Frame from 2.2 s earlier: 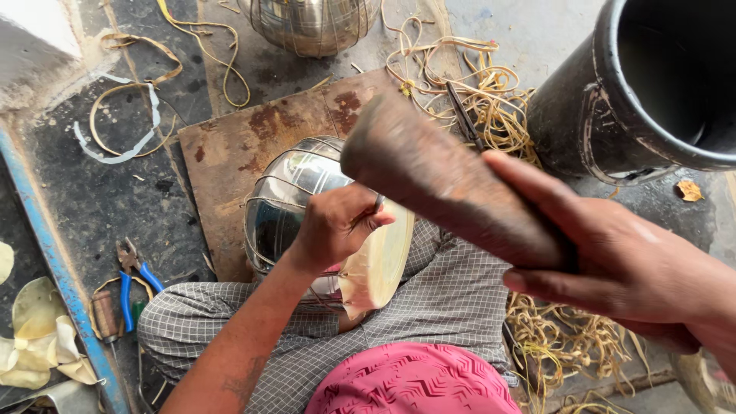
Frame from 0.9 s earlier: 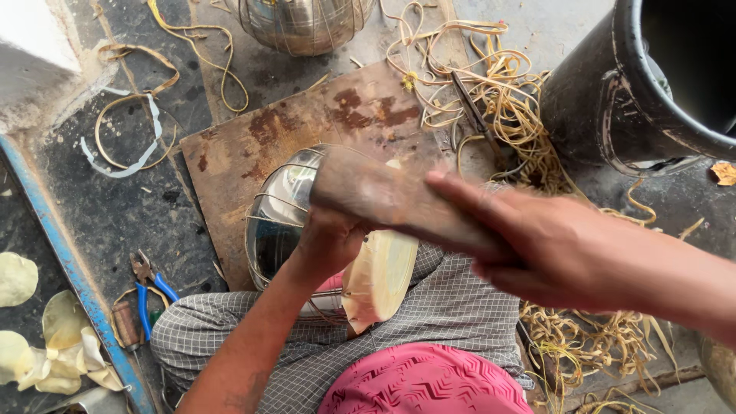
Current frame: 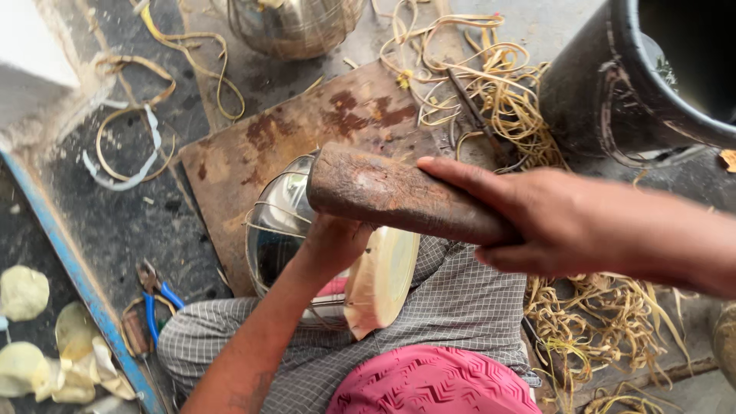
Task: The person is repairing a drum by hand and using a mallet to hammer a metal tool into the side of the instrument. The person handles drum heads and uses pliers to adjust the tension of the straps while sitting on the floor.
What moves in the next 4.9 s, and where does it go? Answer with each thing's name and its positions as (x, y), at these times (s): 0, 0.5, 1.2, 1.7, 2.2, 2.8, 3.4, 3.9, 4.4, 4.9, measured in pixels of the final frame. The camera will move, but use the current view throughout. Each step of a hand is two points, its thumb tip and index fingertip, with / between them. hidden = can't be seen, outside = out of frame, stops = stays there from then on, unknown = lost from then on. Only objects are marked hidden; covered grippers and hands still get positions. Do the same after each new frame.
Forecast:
wooden club mallet: (460, 207) (426, 215) (474, 179) (514, 224) (446, 265) (499, 237) (474, 232) (512, 206) (444, 240) (431, 219)
small metal punch: (334, 190) (311, 169) (340, 225) (361, 241) (359, 238) (358, 235) (354, 229) (351, 224) (330, 201) (312, 180)
left hand: (382, 213)/(379, 203) (328, 180)/(329, 180) (349, 224)/(348, 225) (379, 245)/(366, 244) (368, 251)/(369, 235) (365, 236)/(364, 230) (365, 231)/(369, 230) (369, 230)/(363, 228) (368, 233)/(367, 223) (324, 189)/(325, 187)
right hand: (483, 259)/(445, 152) (416, 200)/(411, 193) (462, 171)/(458, 149) (496, 252)/(497, 177) (475, 317)/(436, 207) (499, 305)/(477, 167) (475, 295)/(438, 170) (511, 276)/(494, 115) (479, 288)/(441, 173) (412, 205)/(420, 185)

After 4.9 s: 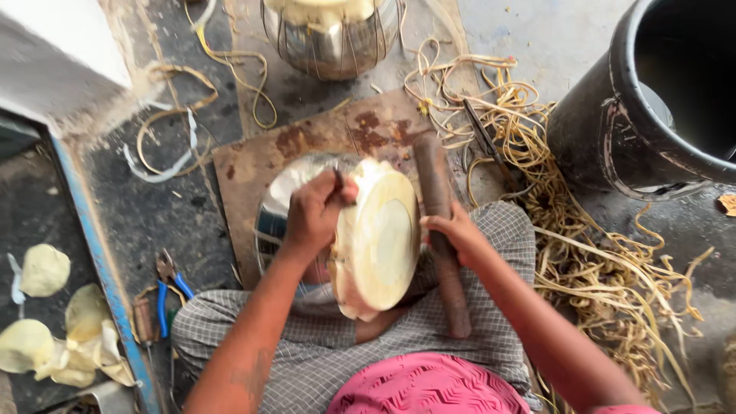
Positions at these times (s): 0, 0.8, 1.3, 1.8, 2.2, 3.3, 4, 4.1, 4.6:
wooden club mallet: (442, 236) (420, 233) (431, 224) (497, 263) (502, 266) (525, 259) (474, 270) (484, 271) (522, 234)
small metal punch: (339, 182) (319, 192) (370, 258) (370, 248) (374, 248) (367, 230) (371, 228) stops
steel drum with hide head: (337, 235) (321, 221) (335, 236) stops
left hand: (349, 191)/(351, 189) (336, 196)/(330, 195) (390, 261)/(379, 254) (391, 250)/(384, 244) (393, 251)/(383, 246) (386, 236)/(376, 234) (379, 240)/(383, 226) (379, 235)/(377, 223) (392, 230)/(383, 223)
right hand: (425, 220)/(433, 203) (410, 212)/(407, 204) (421, 205)/(426, 198) (494, 244)/(483, 213) (499, 274)/(490, 210) (516, 314)/(523, 200) (480, 321)/(466, 220) (487, 320)/(471, 215) (525, 299)/(527, 178)

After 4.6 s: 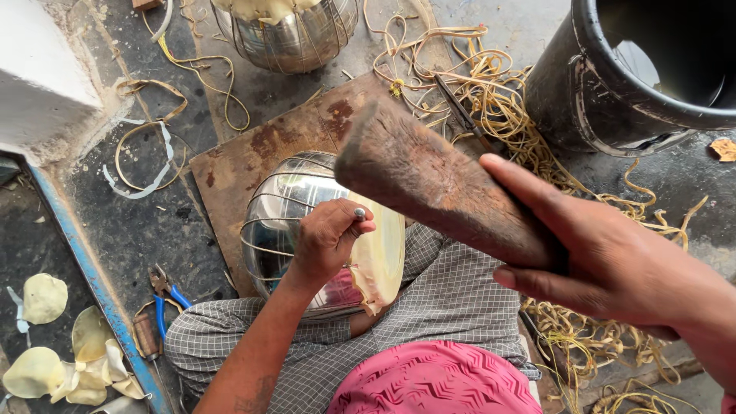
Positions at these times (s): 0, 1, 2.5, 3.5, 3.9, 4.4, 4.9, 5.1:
wooden club mallet: (495, 213) (483, 194) (498, 202) (446, 218) (419, 212) (436, 211) (508, 214) (502, 217)
small metal punch: (355, 220) (355, 205) (353, 181) (332, 148) (302, 172) (339, 228) (344, 219) (348, 224)
steel drum with hide head: (322, 235) (322, 235) (322, 235) (319, 225) (320, 219) (328, 232) stops
left hand: (374, 222)/(363, 216) (373, 212)/(363, 206) (364, 194)/(361, 189) (342, 160)/(339, 161) (314, 173)/(311, 173) (359, 232)/(348, 226) (365, 229)/(357, 223) (369, 230)/(358, 222)
right hand: (504, 280)/(495, 153) (474, 249)/(469, 130) (479, 247)/(468, 144) (424, 201)/(422, 204) (412, 194)/(402, 192) (428, 184)/(421, 186) (492, 203)/(492, 178) (484, 217)/(487, 179)

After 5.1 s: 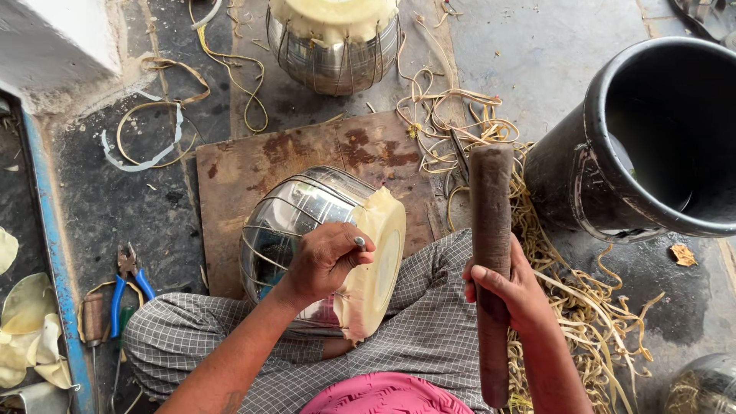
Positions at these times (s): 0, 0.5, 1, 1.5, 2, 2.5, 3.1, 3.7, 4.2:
wooden club mallet: (492, 274) (489, 280) (480, 286) (457, 287) (476, 264) (487, 254) (486, 231) (494, 244) (506, 187)
small metal punch: (355, 245) (358, 244) (363, 247) (367, 248) (372, 249) (360, 239) (371, 246) (367, 223) (375, 227)
left hand: (373, 255)/(365, 245) (375, 254)/(366, 245) (376, 257)/(367, 248) (377, 259)/(366, 250) (380, 260)/(371, 251) (376, 246)/(368, 241) (380, 257)/(374, 246) (381, 232)/(374, 227) (389, 237)/(376, 232)
right hand: (478, 269)/(483, 237) (470, 285)/(483, 231) (461, 305)/(480, 227) (455, 327)/(439, 227) (475, 320)/(486, 216) (482, 307)/(495, 208) (471, 300)/(474, 198) (483, 287)/(482, 193) (508, 270)/(533, 141)

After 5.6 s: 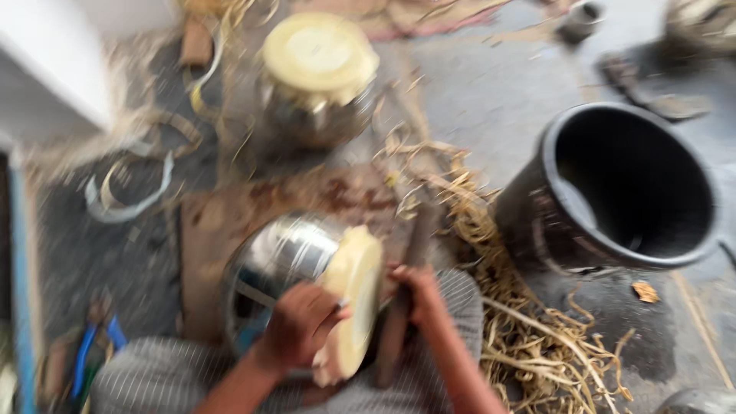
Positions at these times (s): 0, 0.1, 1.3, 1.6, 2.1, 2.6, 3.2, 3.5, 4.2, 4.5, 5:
wooden club mallet: (403, 299) (426, 288) (430, 315) (408, 311) (445, 292) (429, 282) (464, 286) (444, 267) (465, 293) (458, 278) (443, 290)
small metal punch: (339, 308) (349, 306) hidden hidden (332, 285) (335, 282) (338, 278) (342, 284) (339, 265) (343, 273) (345, 268)
left hand: (345, 313)/(335, 307) (349, 313)/(338, 307) (345, 308)/(336, 296) (343, 300)/(332, 296) (347, 295)/(339, 287) (351, 300)/(348, 288) (354, 289)/(346, 282) (355, 294)/(347, 286) (353, 278)/(345, 272) (356, 284)/(348, 276) (350, 289)/(347, 279)
right hand: (399, 270)/(397, 267) (413, 269)/(413, 267) (432, 376)/(442, 273) (418, 360)/(398, 263) (446, 345)/(445, 242) (435, 346)/(428, 253) (455, 335)/(448, 232) (456, 332)/(454, 218) (447, 328)/(446, 236) (452, 323)/(449, 228) (425, 328)/(404, 237)

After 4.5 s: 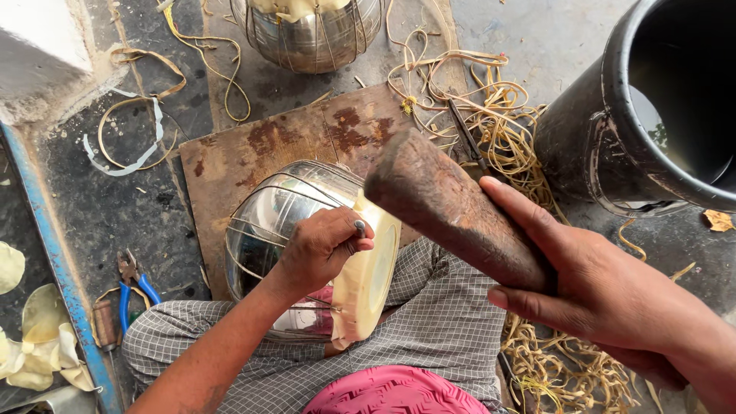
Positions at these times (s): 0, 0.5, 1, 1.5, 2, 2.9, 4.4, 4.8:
wooden club mallet: (500, 241) (480, 256) (513, 221) (501, 251) (520, 211) (400, 260) (509, 307) (482, 318)
small metal punch: (359, 231) (361, 225) (363, 220) (367, 212) (371, 205) (301, 141) (343, 280) (351, 284)
steel drum with hide head: (313, 251) (313, 251) (313, 251) (313, 251) (313, 251) (303, 236) (307, 262) (307, 262)
left hand: (375, 243)/(364, 234) (370, 244)/(365, 234) (379, 230)/(369, 222) (369, 228)/(372, 216) (384, 218)/(370, 212) (318, 163)/(315, 164) (363, 288)/(355, 281) (364, 289)/(355, 281)
right hand: (491, 299)/(490, 175) (457, 303)/(431, 189) (499, 278)/(498, 150) (473, 290)/(450, 177) (491, 262)/(494, 139) (397, 227)/(386, 228) (496, 308)/(486, 257) (484, 387)/(506, 268)

